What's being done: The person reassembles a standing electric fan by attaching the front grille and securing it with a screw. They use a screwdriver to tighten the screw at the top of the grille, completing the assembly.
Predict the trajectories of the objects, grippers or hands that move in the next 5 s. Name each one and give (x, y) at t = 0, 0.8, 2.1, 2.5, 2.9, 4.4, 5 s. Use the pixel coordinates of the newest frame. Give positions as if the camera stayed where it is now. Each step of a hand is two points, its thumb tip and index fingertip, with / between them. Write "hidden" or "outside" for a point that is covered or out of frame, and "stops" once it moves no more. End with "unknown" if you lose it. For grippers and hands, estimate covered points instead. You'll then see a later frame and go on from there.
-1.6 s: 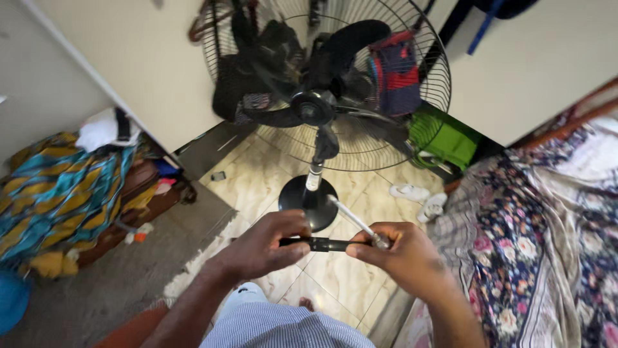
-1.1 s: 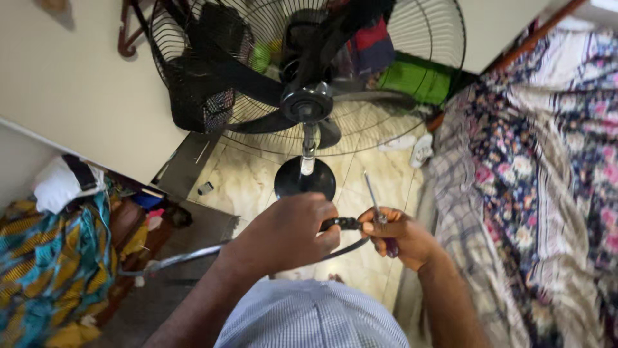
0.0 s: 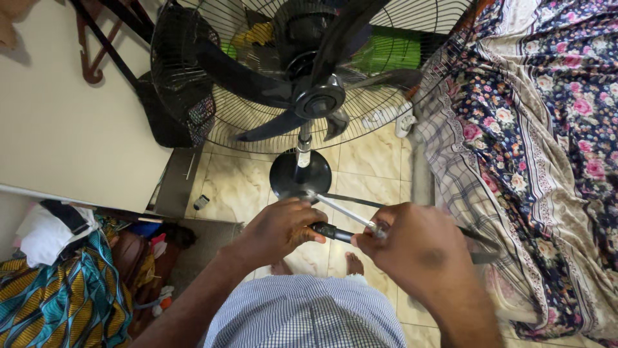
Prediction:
black plastic fan grille rim ring: (334, 232) (332, 163) outside outside outside outside outside
screwdriver with purple handle: (372, 226) (426, 158) outside outside outside (499, 6) (452, 82)
left hand: (323, 243)/(324, 219) (276, 189)/(252, 174) outside outside (171, 3)/outside (120, 84)/(104, 84) (145, 111)/(153, 124)
right hand: (357, 240)/(377, 235) (396, 181)/(411, 169) outside outside outside (452, 21)/outside (430, 78)/(432, 76)

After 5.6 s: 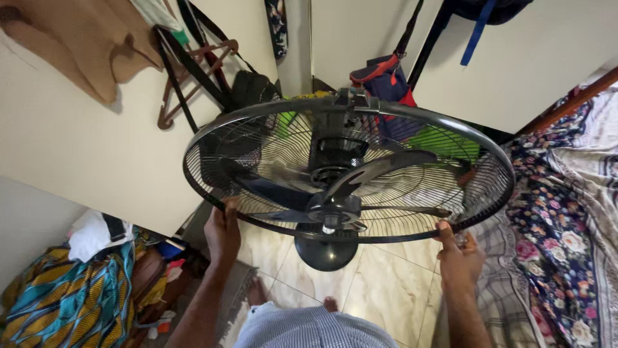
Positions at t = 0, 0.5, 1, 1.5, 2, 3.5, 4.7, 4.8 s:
black plastic fan grille rim ring: (348, 103) (343, 100) (347, 105) (350, 102) (333, 100) (336, 67) (340, 102) (338, 101)
screwdriver with purple handle: (459, 237) (458, 236) (460, 236) (461, 235) (417, 243) (466, 256) (490, 110) (479, 118)
left hand: (231, 203)/(232, 200) (284, 227)/(283, 225) (303, 233)/(305, 229) (302, 230)/(304, 228) (303, 229)/(303, 229) (413, 238)/(415, 249) (295, 100)/(277, 39) (316, 105)/(304, 30)
right hand: (442, 225)/(441, 229) (434, 231)/(441, 224) (435, 232)/(441, 226) (434, 229)/(441, 224) (404, 232)/(410, 231) (452, 254)/(469, 241) (501, 118)/(506, 104) (494, 126)/(504, 118)

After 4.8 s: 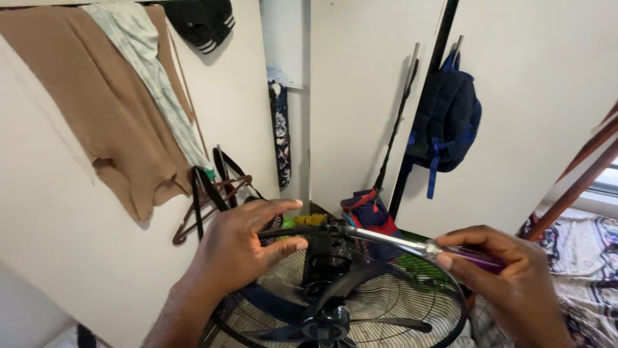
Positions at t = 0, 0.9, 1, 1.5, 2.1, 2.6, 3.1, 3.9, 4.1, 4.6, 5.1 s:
black plastic fan grille rim ring: (326, 230) (327, 237) (326, 238) (329, 241) (330, 243) (332, 244) (334, 242) (331, 243) stops
screwdriver with purple handle: (430, 248) (420, 252) (420, 252) (421, 255) (421, 256) (421, 247) (422, 239) (417, 239) (417, 244) stops
left hand: (307, 247)/(300, 200) (314, 250)/(314, 224) (314, 252)/(314, 226) (314, 254)/(315, 230) (315, 255)/(316, 233) (317, 255)/(320, 235) (319, 253)/(320, 232) (317, 252)/(319, 231) (315, 253)/(317, 232) stops
right hand: (441, 255)/(448, 248) (428, 257)/(433, 247) (432, 261)/(437, 250) (432, 261)/(437, 249) (431, 260)/(437, 249) (454, 254)/(436, 239) (456, 237)/(451, 224) (474, 231)/(452, 226) (472, 227)/(446, 221) (483, 242)/(463, 228) (491, 223)/(459, 244)

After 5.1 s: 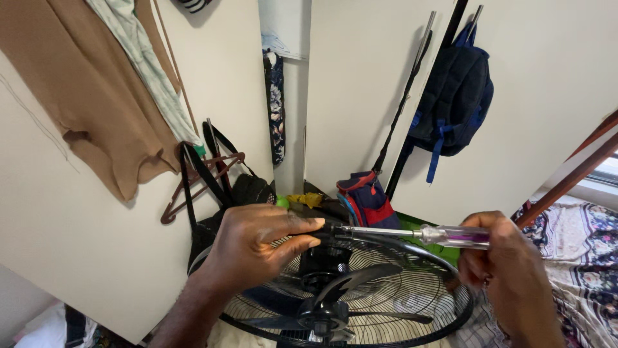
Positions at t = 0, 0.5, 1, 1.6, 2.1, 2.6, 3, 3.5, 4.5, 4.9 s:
black plastic fan grille rim ring: (329, 230) (329, 231) (328, 232) (328, 231) (326, 226) (329, 218) (329, 220) (328, 220) (328, 213) (327, 203)
screwdriver with purple handle: (420, 234) (421, 234) (417, 242) (415, 235) (417, 227) (497, 272) (469, 294) (459, 295) (468, 295) (470, 299)
left hand: (317, 247)/(320, 222) (317, 249)/(320, 225) (316, 246)/(319, 221) (316, 246)/(318, 222) (311, 243)/(315, 218) (310, 236)/(313, 208) (310, 235)/(313, 210) (305, 228)/(306, 204) (316, 226)/(310, 210) (294, 217)/(288, 201)
right hand: (505, 218)/(466, 237) (500, 234)/(473, 233) (488, 227)/(459, 244) (480, 223)/(460, 213) (493, 221)/(458, 230) (459, 268)/(469, 257) (450, 292)/(456, 275) (443, 288)/(450, 281) (441, 284)/(460, 294) (449, 288)/(463, 294)

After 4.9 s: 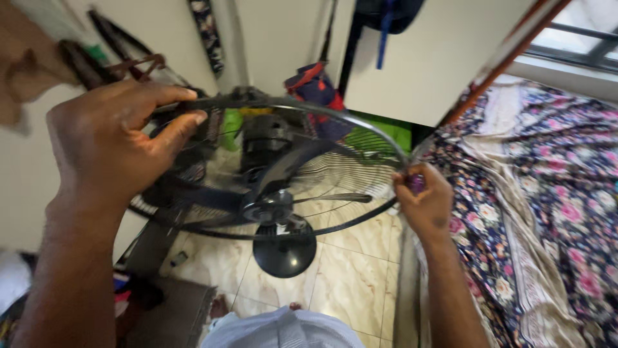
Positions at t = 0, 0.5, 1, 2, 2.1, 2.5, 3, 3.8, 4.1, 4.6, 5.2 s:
black plastic fan grille rim ring: (253, 101) (257, 99) (247, 100) (245, 113) (247, 116) (241, 119) (238, 109) (255, 129) (261, 119) (275, 109) (281, 105)
screwdriver with purple handle: (415, 182) (418, 184) (415, 189) (364, 135) (367, 135) (373, 141) (413, 163) (428, 180) (421, 191) (399, 213) (388, 217)
left hand: (201, 115)/(184, 93) (121, 175)/(96, 173) (116, 180)/(95, 180) (219, 134)/(187, 107) (224, 137)/(189, 110) (218, 135)/(190, 104) (205, 122)/(179, 102) (172, 145)/(147, 120) (132, 149)/(106, 136) (115, 193)/(93, 190) (193, 241)/(197, 237)
right hand: (396, 176)/(410, 178) (392, 175)/(410, 180) (392, 175)/(410, 182) (344, 132)/(361, 129) (343, 129)/(361, 127) (351, 138)/(359, 121) (375, 168)/(394, 151) (398, 181)/(407, 169) (394, 188)/(403, 181) (380, 206)/(383, 203) (365, 217)/(370, 208)

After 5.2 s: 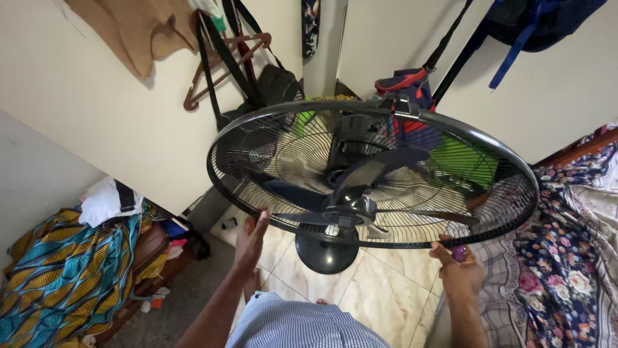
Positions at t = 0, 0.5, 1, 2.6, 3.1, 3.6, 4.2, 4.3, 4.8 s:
black plastic fan grille rim ring: (381, 108) (376, 102) (385, 95) (370, 151) (374, 125) (365, 131) (352, 110) (356, 113) (362, 123)
screwdriver with purple handle: (460, 254) (455, 251) (456, 254) (543, 215) (513, 171) (443, 130) (439, 117) (440, 119) (440, 131)
left hand: (264, 214)/(265, 209) (274, 223)/(275, 217) (276, 222)/(279, 217) (277, 173)/(277, 176) unknown
right hand: (433, 245)/(441, 238) (434, 241)/(437, 239) (433, 243)/(437, 242) (504, 200)/(518, 187) (463, 168)/(473, 143) (406, 132)/(417, 98) (396, 127)/(401, 90) (395, 129)/(403, 89) (390, 143)/(392, 101)

